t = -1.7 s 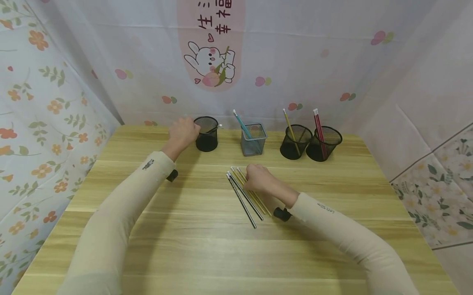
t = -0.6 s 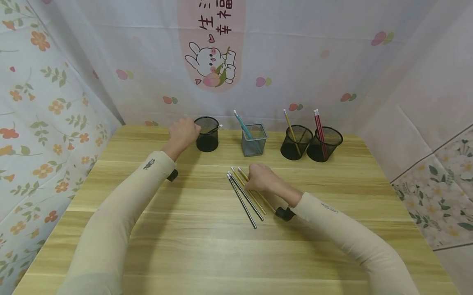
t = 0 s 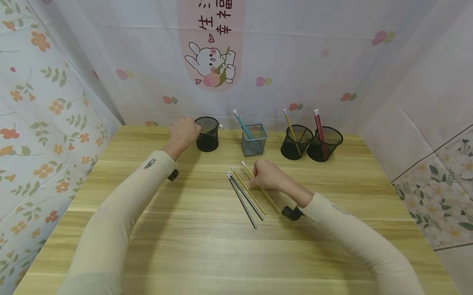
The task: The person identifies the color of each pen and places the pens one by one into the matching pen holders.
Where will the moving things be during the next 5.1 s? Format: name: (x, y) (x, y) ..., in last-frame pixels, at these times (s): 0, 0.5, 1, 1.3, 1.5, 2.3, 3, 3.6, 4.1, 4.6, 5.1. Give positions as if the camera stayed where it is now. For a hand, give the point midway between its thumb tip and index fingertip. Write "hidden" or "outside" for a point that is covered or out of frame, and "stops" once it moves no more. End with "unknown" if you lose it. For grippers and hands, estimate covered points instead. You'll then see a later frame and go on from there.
yellow pencil: (262, 188) (265, 186) (267, 185) (268, 185) (267, 184) (267, 180) (269, 179) (270, 177) (279, 166) (289, 161) (293, 157)
right hand: (260, 182) (261, 178) (266, 176) (266, 175) (266, 174) (266, 172) (267, 171) (269, 169) (280, 158) (290, 152) (295, 148)

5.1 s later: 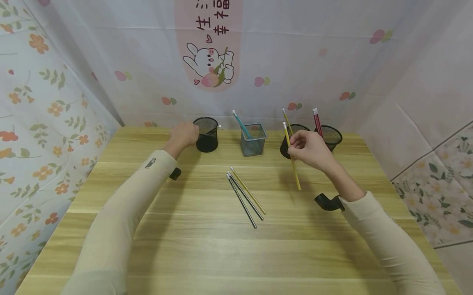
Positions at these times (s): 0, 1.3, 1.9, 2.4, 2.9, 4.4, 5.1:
yellow pencil: (292, 157) (307, 130) (312, 119) (312, 113) (308, 115) (295, 132) (292, 132)
right hand: (294, 148) (313, 125) (319, 113) (320, 107) (315, 109) (298, 126) (294, 128)

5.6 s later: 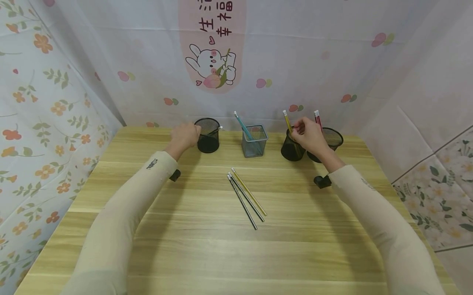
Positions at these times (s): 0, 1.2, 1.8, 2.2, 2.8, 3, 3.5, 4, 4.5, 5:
right hand: (298, 129) (292, 135) (281, 147) (272, 159) (262, 173) (258, 177) (251, 185) stops

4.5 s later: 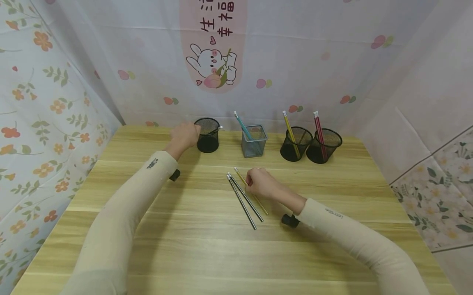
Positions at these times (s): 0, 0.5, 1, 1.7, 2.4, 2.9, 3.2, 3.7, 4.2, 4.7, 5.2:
yellow pencil: (251, 191) (253, 189) (255, 185) (261, 179) (267, 168) (273, 161) (277, 153) (285, 143) (297, 129) (302, 122) (306, 115)
right hand: (250, 187) (250, 187) (254, 182) (261, 175) (268, 167) (274, 157) (279, 152) (287, 140) (300, 127) (306, 119) (310, 112)

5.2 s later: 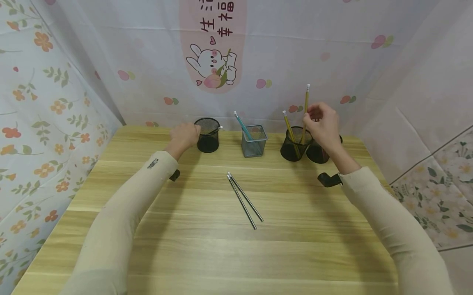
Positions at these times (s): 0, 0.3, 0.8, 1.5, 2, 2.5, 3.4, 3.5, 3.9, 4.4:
yellow pencil: (306, 115) (306, 115) (299, 128) (293, 134) stops
right hand: (310, 112) (310, 113) (302, 124) (299, 131) (298, 131) (293, 131) (278, 143) (276, 146) (271, 154) (261, 165)

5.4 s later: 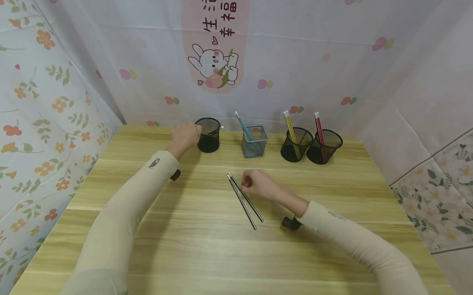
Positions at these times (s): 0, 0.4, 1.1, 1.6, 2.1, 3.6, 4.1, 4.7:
black striped pencil: (246, 197) (246, 197) (249, 196) (250, 196) (254, 192) (250, 163) (244, 151) (234, 135)
right hand: (245, 188) (244, 190) (247, 191) (251, 191) (251, 187) (251, 159) (247, 149) (238, 135)

